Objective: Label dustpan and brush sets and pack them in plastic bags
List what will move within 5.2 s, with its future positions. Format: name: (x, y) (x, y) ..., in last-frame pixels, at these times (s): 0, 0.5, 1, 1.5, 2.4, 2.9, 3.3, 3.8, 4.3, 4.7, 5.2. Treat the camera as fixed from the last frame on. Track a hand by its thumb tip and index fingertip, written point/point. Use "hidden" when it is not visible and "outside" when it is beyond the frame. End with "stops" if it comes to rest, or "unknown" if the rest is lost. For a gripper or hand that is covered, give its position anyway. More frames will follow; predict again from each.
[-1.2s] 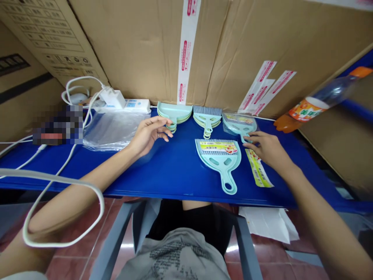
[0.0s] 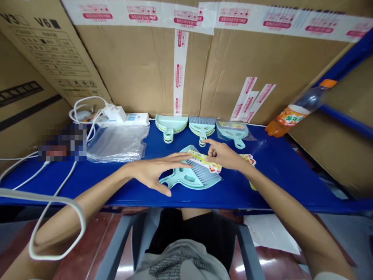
teal dustpan and brush set: (192, 173) (188, 178) (188, 179) (188, 181) (186, 181) (184, 177) (183, 176) (183, 176) (182, 174) (189, 165) (200, 154)
yellow paper label: (205, 161) (213, 147) (213, 150) (206, 159) (196, 173) (195, 171) (194, 168) (194, 172) (193, 170) (201, 164) (212, 154)
left hand: (170, 198)/(193, 170) (202, 175)/(207, 163) (203, 177)/(205, 165) (199, 173)/(202, 163) (197, 166)/(203, 159) (188, 159)/(194, 157) (182, 158)/(188, 154) (185, 160)/(192, 157) (167, 194)/(179, 160) (167, 173)/(175, 161) (178, 161)/(189, 148)
right hand: (204, 160)/(199, 144) (211, 144)/(208, 142) (211, 146)/(207, 147) (205, 156)/(201, 154) (193, 169)/(188, 147) (202, 161)/(197, 159) (198, 171)/(196, 159) (194, 173)/(194, 157) (203, 153)/(204, 157) (204, 146)/(208, 159) (216, 135)/(212, 144)

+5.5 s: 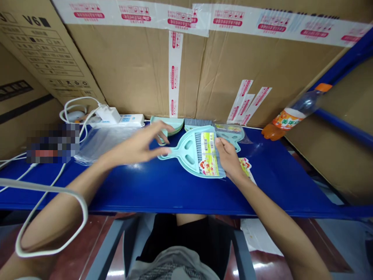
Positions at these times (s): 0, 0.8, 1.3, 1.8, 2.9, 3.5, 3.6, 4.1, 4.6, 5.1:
teal dustpan and brush set: (197, 152) (209, 136) (216, 137) (204, 149) (188, 163) (202, 142) (201, 143) (194, 143) (190, 142) (186, 137)
yellow paper label: (209, 154) (221, 139) (226, 139) (217, 150) (198, 161) (216, 146) (214, 147) (207, 144) (204, 144) (200, 139)
clear plastic bag: hidden (111, 141) (138, 138) (155, 183) (164, 179) (188, 141) (187, 143) (185, 146) (186, 146) (194, 141)
left hand: (169, 149)/(170, 134) (117, 133)/(98, 127) (129, 123)/(135, 122) (170, 162)/(170, 162) (173, 157)/(177, 149) (170, 137)/(168, 139) (169, 137)/(169, 140) (167, 138)/(165, 139) (161, 129)/(159, 135) (157, 128)/(157, 133)
right hand: (213, 137)/(212, 146) (230, 128)/(224, 133) (233, 127)/(226, 131) (220, 134)/(218, 141) (202, 143)/(202, 152) (226, 132)/(221, 141) (223, 133)/(219, 142) (223, 129)/(205, 136) (220, 132)/(209, 140) (220, 138)/(220, 137)

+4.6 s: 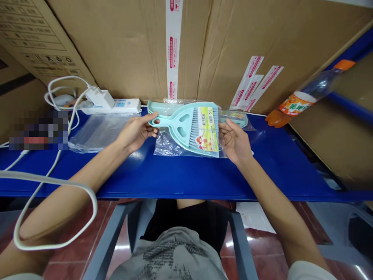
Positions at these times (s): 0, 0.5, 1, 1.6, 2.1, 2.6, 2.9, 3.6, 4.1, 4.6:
teal dustpan and brush set: (191, 127) (187, 121) (192, 136) (262, 99) (233, 117) stops
yellow paper label: (207, 128) (203, 122) (207, 140) (265, 82) (229, 107) (231, 110) stops
clear plastic bag: (188, 131) (195, 125) (197, 144) (265, 98) (234, 115) stops
light blue dustpan: (162, 108) (162, 108) (162, 108) (162, 108) (162, 108) (162, 108) (162, 108) (165, 109) (165, 110) (188, 107)
left hand: (159, 113)/(157, 119) (155, 111)/(155, 118) (164, 118)/(161, 126) (158, 105)/(165, 123) (161, 110)/(167, 126) (157, 108)/(161, 122) (157, 111)/(160, 122) (167, 126)/(163, 126) (163, 117)/(155, 118) (171, 137)/(165, 133)
right hand: (225, 116)/(212, 124) (225, 122)/(224, 121) (208, 132)/(211, 134) (268, 75)/(262, 84) (231, 103)/(230, 104) (232, 128)/(233, 118) (231, 126)/(232, 116) (208, 127)/(203, 126) (214, 124)/(210, 126) (219, 112)/(213, 104)

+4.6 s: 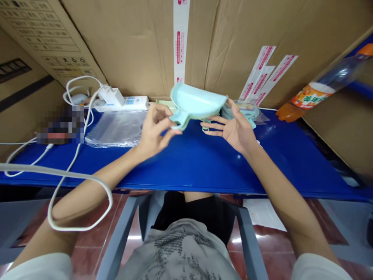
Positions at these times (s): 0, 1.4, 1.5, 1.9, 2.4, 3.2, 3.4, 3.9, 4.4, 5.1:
light blue dustpan: (197, 102) (168, 148) (169, 149) (168, 150) (169, 151) (171, 149) (172, 147) stops
light green dustpan: (195, 117) (218, 154) (217, 154) (217, 154) (219, 151) (217, 148) stops
left hand: (181, 131)/(175, 128) (160, 144)/(158, 133) (159, 145)/(157, 136) (166, 145)/(165, 137) (170, 146)/(177, 141) (172, 143)/(178, 139) (172, 142)/(178, 136) (179, 139)/(183, 136) (178, 152)/(186, 147) (182, 140)/(184, 140)
right hand: (229, 106)/(221, 98) (228, 148)/(232, 140) (228, 144)/(229, 138) (213, 140)/(215, 133) (217, 149)/(208, 137) (217, 144)/(208, 134) (217, 143)/(208, 133) (219, 132)/(213, 128) (219, 130)/(214, 131) (219, 130)/(214, 133)

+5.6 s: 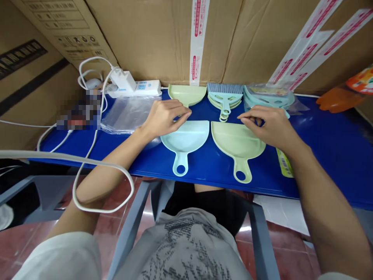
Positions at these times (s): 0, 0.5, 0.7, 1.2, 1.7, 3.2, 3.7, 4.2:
light blue hand brush: (225, 95) (225, 95) (225, 95) (224, 94) (228, 77) (180, 137) stops
left hand: (190, 114)/(190, 117) (189, 114)/(189, 117) (189, 114)/(188, 117) (188, 111)/(189, 115) (176, 95)/(178, 103) (172, 94)/(172, 101) (174, 96)/(173, 104) (173, 96)/(175, 104)
right hand: (241, 119)/(236, 122) (241, 119)/(235, 123) (241, 119)/(234, 120) (221, 114)/(217, 112) (239, 79)/(233, 80) outside/(124, 274) (218, 111)/(221, 102) (222, 107)/(221, 106)

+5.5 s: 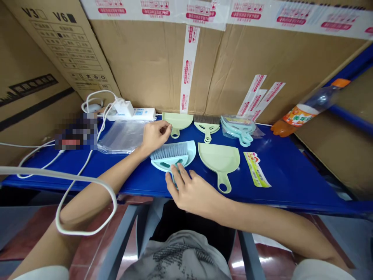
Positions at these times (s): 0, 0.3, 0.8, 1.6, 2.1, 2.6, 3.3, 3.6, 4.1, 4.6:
light blue dustpan: (175, 156) (177, 154) (187, 117) (183, 135) (182, 129) (186, 128) stops
light blue hand brush: (170, 157) (173, 153) (180, 140) (189, 122) (186, 128) (189, 125) (191, 123) (192, 124) (189, 125) (189, 125)
left hand: (170, 126)/(170, 131) (172, 128)/(172, 132) (164, 115)/(166, 123) (172, 122)/(181, 122) (180, 132)/(181, 128) (184, 135)/(181, 128) (184, 135)/(180, 126) (183, 135)/(179, 125) (182, 134)/(182, 126) (180, 129)/(178, 124)
right hand: (174, 186)/(168, 173) (184, 174)/(178, 166) (227, 118)/(226, 114) (216, 135)/(209, 131) (214, 142)/(209, 134) (211, 136)/(208, 132) (208, 135)/(207, 132) (207, 138)/(207, 133) (207, 136)/(207, 132) (209, 135)/(206, 131)

